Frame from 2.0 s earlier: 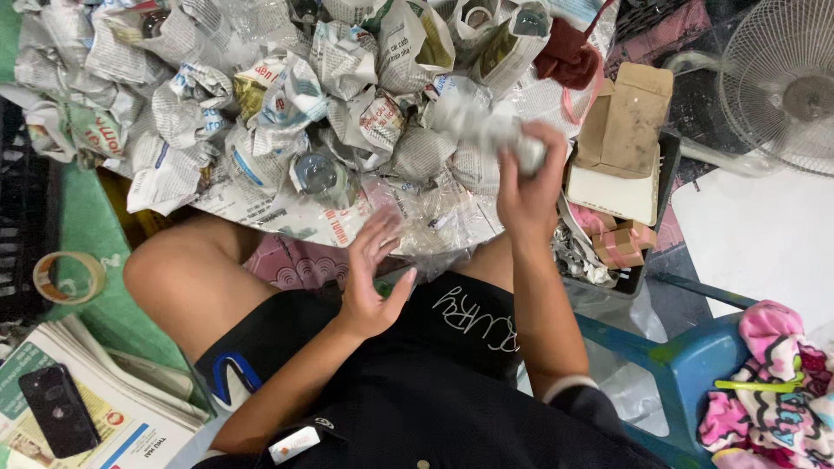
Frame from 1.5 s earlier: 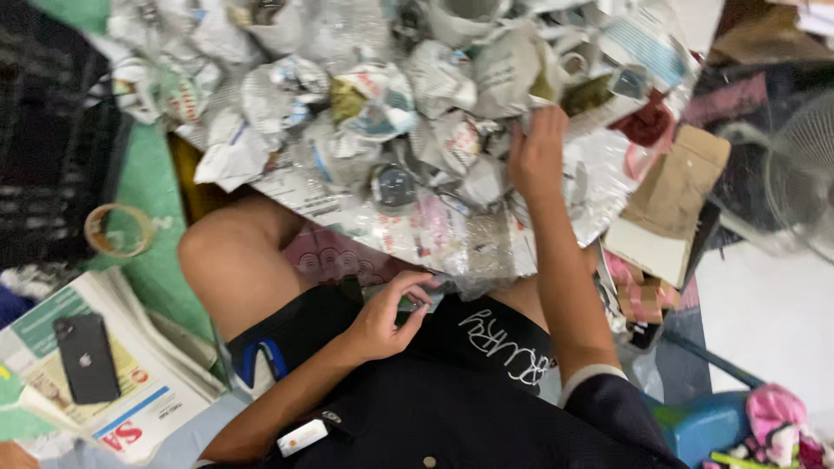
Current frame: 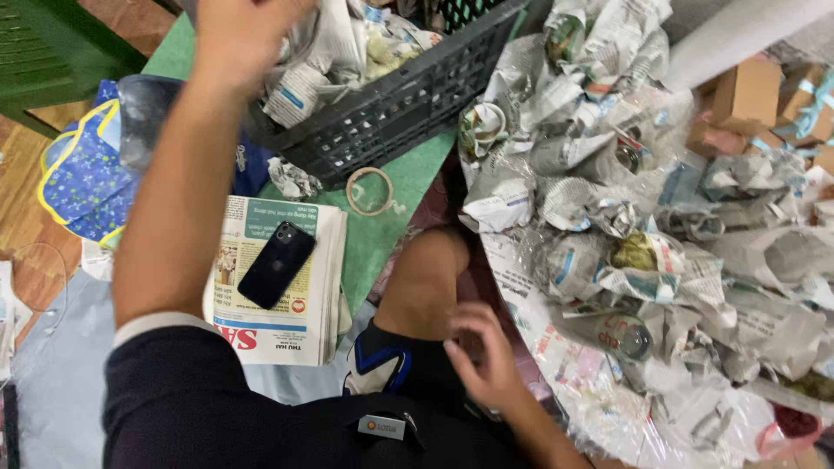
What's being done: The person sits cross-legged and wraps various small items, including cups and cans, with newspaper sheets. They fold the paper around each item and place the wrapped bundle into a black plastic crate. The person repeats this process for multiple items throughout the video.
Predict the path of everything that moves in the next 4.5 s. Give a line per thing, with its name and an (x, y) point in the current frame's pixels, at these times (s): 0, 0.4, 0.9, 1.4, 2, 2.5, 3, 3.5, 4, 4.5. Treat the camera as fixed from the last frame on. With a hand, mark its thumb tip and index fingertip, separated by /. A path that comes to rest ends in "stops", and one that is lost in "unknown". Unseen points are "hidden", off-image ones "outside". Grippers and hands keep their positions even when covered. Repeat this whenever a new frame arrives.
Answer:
newspaper sheet with blue headline: hidden (480, 349) (512, 397) (551, 419) (525, 440) (538, 449) (497, 431) (462, 433) (483, 411) (490, 414)
left hand: (327, 24)/(319, 10) (501, 350)/(497, 337) (502, 395)/(502, 358) (536, 443)/(514, 432) outside/(543, 458) (526, 460)/(526, 446) (459, 375)/(457, 364) (471, 407)/(478, 405) (488, 428)/(498, 432) (506, 464)/(492, 421)
right hand: (451, 344)/(457, 321) (511, 331)/(502, 308) (563, 396)/(548, 394) (522, 419)/(546, 416) (547, 439)/(538, 438) outside (605, 449)/(600, 458) (533, 417)/(525, 402) (490, 409)/(489, 381) (498, 412)/(495, 394)

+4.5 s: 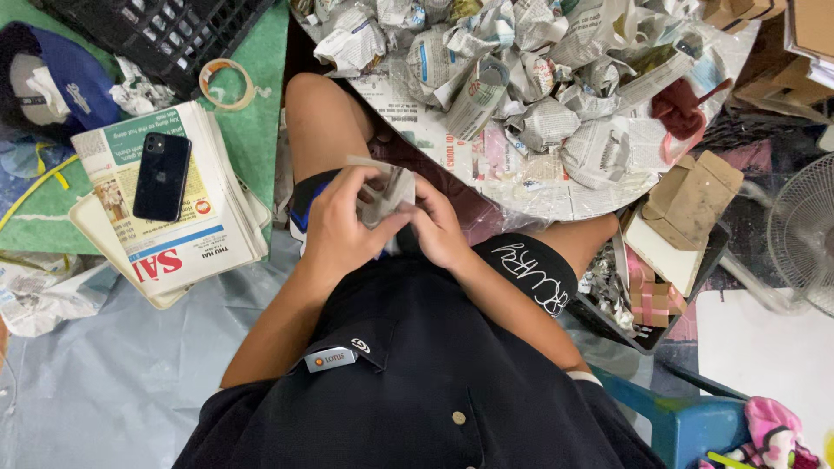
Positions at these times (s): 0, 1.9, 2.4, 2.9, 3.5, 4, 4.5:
newspaper sheet with blue headline: (387, 193) (345, 151) (328, 157) (334, 172) (361, 202) (334, 188) (332, 175)
small clear glass bottle: hidden hidden hidden outside (315, 133) (358, 115) (338, 114)
left hand: (402, 205)/(374, 175) (315, 140)/(307, 128) (330, 163)/(283, 120) (327, 167)/(338, 145) (358, 218)/(363, 193) (337, 211)/(352, 188) (332, 129)/(321, 97)

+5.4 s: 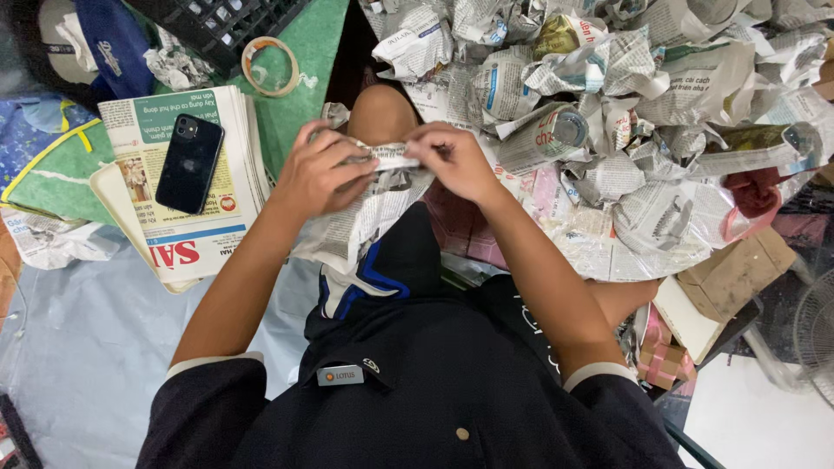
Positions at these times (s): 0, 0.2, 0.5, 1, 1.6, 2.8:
newspaper sheet with blue headline: (365, 198) (368, 200) (370, 203) (384, 228) (393, 261) outside
left hand: (370, 173)/(372, 164) (367, 163)/(368, 151) (359, 173)/(360, 159) (357, 215)/(363, 207) (361, 280)/(362, 262) outside
right hand: (411, 150)/(408, 145) (404, 166)/(407, 147) (408, 187)/(401, 165) (404, 213)/(403, 194) (404, 268)/(407, 241) (667, 163)/(685, 138)

